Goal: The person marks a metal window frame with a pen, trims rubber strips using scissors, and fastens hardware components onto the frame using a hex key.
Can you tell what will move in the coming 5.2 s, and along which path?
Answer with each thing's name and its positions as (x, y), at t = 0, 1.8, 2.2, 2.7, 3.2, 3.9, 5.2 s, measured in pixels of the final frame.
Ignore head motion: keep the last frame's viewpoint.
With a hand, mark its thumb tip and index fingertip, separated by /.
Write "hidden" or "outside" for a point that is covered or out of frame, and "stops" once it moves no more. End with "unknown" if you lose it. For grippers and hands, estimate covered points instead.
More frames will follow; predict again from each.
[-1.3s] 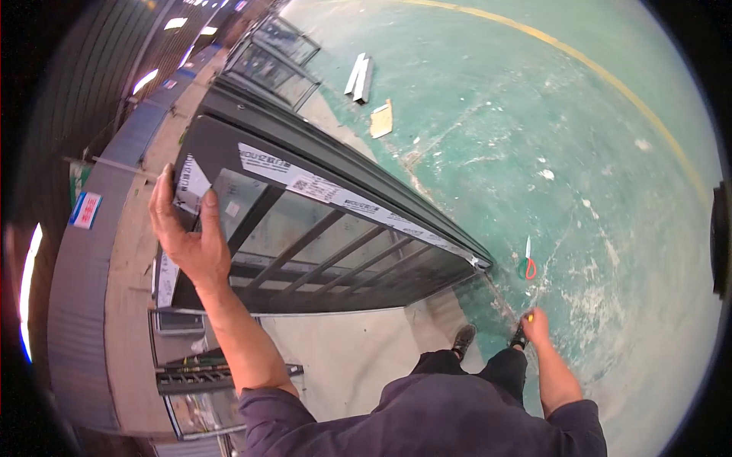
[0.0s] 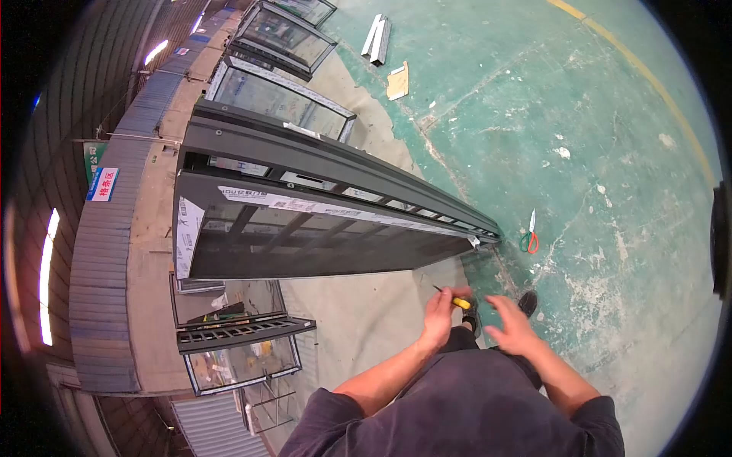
yellow T-handle hex key: (459, 302) (438, 317) (445, 321) (430, 317) (409, 310) (215, 220) (221, 212)
blue marker pen: hidden hidden (563, 346) (480, 335) (454, 271) (359, 205) (337, 200)
blue pen cap: hidden hidden hidden (454, 313) (421, 281) (184, 196) (191, 197)
dark hinged mesh screen sash: (309, 238) (309, 238) (309, 238) (309, 238) (309, 238) (299, 234) (291, 236)
left hand: (447, 288)/(464, 292) (447, 304)/(449, 307) (459, 303)/(465, 295) (453, 326)/(455, 307) (421, 285)/(417, 281) (186, 197)/(192, 197) (197, 195)/(198, 196)
right hand: (490, 325)/(492, 299) (529, 375)/(529, 366) (567, 341)/(565, 342) (460, 316)/(464, 314) (433, 286)/(426, 277) (347, 202)/(335, 190) (326, 195)/(319, 182)

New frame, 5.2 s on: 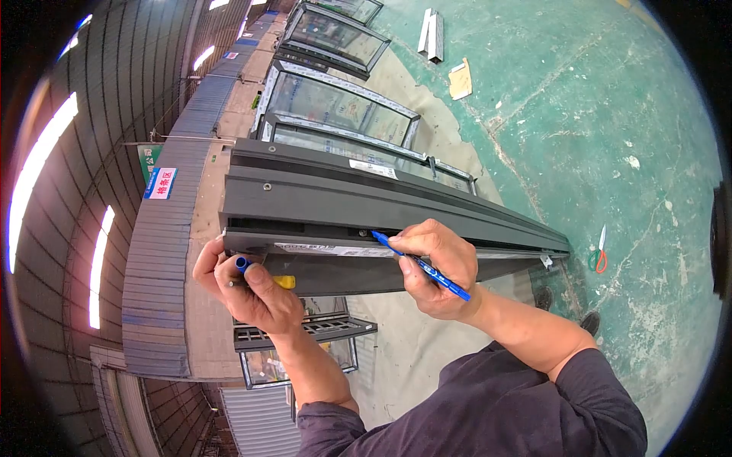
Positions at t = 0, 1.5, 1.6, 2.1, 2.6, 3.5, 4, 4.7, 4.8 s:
yellow T-handle hex key: (281, 281) hidden hidden hidden hidden outside (453, 446) (472, 387) (471, 374)
blue marker pen: (421, 265) hidden hidden hidden (580, 282) (509, 398) (454, 420) (499, 355) (497, 346)
blue pen cap: (242, 264) hidden hidden hidden hidden hidden (450, 428) (483, 363) (479, 353)
dark hinged mesh screen sash: (360, 267) hidden hidden hidden (458, 270) (357, 414) (287, 351) stops

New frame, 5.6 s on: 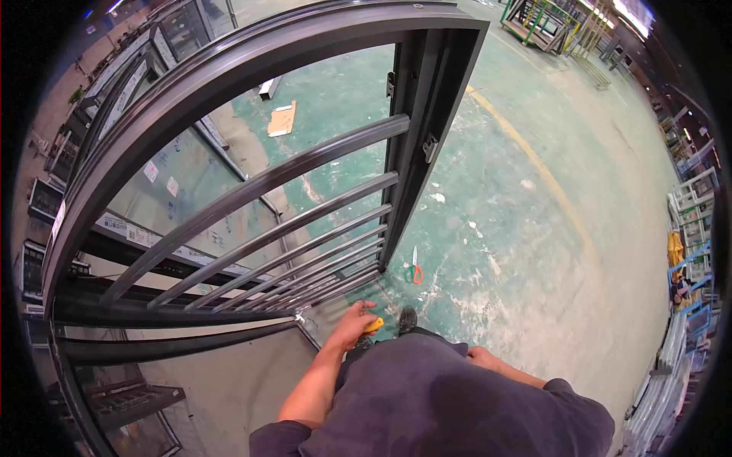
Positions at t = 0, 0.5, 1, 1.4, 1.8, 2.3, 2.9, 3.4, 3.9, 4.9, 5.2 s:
yellow T-handle hex key: (373, 326) (372, 302) (368, 248) (369, 180) (369, 168) (368, 169) (373, 165) (373, 166) (375, 169) (381, 170) (374, 171)
left hand: (374, 313)/(375, 305) (377, 296)/(374, 290) (376, 252)/(370, 241) (381, 183)/(371, 174) (379, 172)/(372, 162) (378, 164)/(377, 164) (387, 175)/(381, 169) (383, 181)/(364, 160) (382, 188)/(366, 157) (384, 184)/(375, 161) (380, 164)/(366, 168)
right hand: (460, 361)/(456, 359) (461, 347)/(459, 343) (466, 351)/(463, 346) (467, 261)/(466, 251) (454, 245)/(450, 234) (450, 229)/(446, 216) (439, 234)/(435, 222) (440, 250)/(435, 238) (389, 211)/(375, 191) (369, 191)/(368, 174) (373, 194)/(374, 184)

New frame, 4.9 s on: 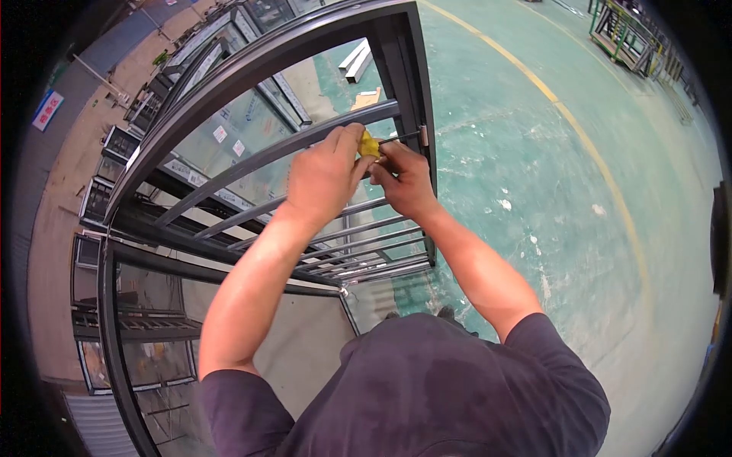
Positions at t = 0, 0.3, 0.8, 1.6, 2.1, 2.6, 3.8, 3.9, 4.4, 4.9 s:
yellow T-handle hex key: (368, 145) (367, 146) (369, 148) (367, 146) (374, 155) (374, 153) (359, 193) (359, 199) (368, 212) (435, 213)
small metal lock keeper: (423, 135) (423, 135) (423, 135) (423, 134) (423, 135) (424, 134) (405, 189) (395, 203) (396, 218) (489, 208)
left hand: (372, 158)/(361, 136) (369, 140)/(364, 144) (369, 130)/(375, 148) (366, 131)/(379, 149) (363, 127)/(378, 147) (365, 126)/(384, 134) (354, 164)/(374, 173) (355, 174)/(378, 182) (367, 189)/(382, 196) (416, 128)/(426, 126)
right hand: (370, 166)/(371, 151) (372, 168)/(377, 160) (432, 173)/(429, 170) (420, 142)/(433, 140) (417, 142)/(430, 137) (416, 143)/(429, 137) (399, 206)/(401, 176) (391, 217)/(394, 190) (390, 226)/(387, 203) (474, 201)/(473, 203)

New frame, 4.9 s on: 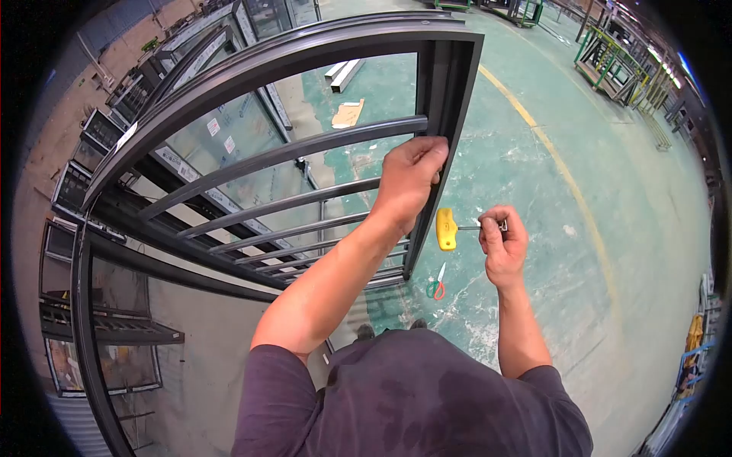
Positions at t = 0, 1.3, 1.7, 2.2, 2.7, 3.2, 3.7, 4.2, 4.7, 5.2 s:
yellow T-handle hex key: (447, 228) (418, 192) (402, 164) (392, 174) (378, 181) (394, 196) (392, 193) (381, 163) (371, 164) (392, 147)
small metal lock keeper: (501, 226) (469, 194) (454, 155) (450, 173) (454, 178) (450, 183) (445, 184) (444, 150) (431, 149) (446, 132)
black rubber seal strip: (444, 143) (410, 104) hidden hidden hidden hidden hidden hidden (429, 110) (398, 83)
left hand: (444, 147)/(447, 146) (410, 126)/(405, 114) (411, 167)/(395, 127) (384, 175)/(390, 160) (386, 198)/(377, 172) (400, 209)/(390, 189) (397, 203)/(391, 191) (392, 174)/(387, 165) (380, 175)/(375, 164) (394, 160)/(389, 144)
right hand: (485, 219)/(483, 221) (456, 197)/(455, 187) (442, 157)/(438, 155) (435, 168)/(427, 167) (473, 162)/(428, 161) (469, 166)/(426, 163) (449, 172)/(424, 171) (470, 150)/(451, 145) (465, 133)/(449, 102) (462, 112)/(433, 77)

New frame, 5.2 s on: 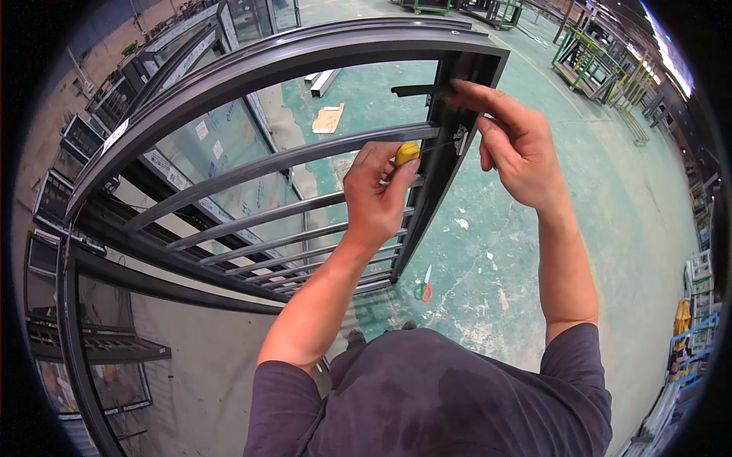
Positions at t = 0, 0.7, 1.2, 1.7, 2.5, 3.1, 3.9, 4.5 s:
black rubber seal strip: (421, 90) (443, 122) stops
left hand: (408, 166)/(404, 150) (413, 156)/(408, 138) (412, 155)/(406, 139) (408, 157)/(409, 142) (416, 149)/(408, 140) (414, 150)/(404, 139) (408, 150)/(407, 146) (399, 150)/(391, 137)
right hand: (487, 123)/(462, 87) (461, 161)/(481, 125) (461, 150)/(466, 126) (462, 150)/(467, 125) (460, 151)/(463, 123) (460, 149)/(462, 125) stops

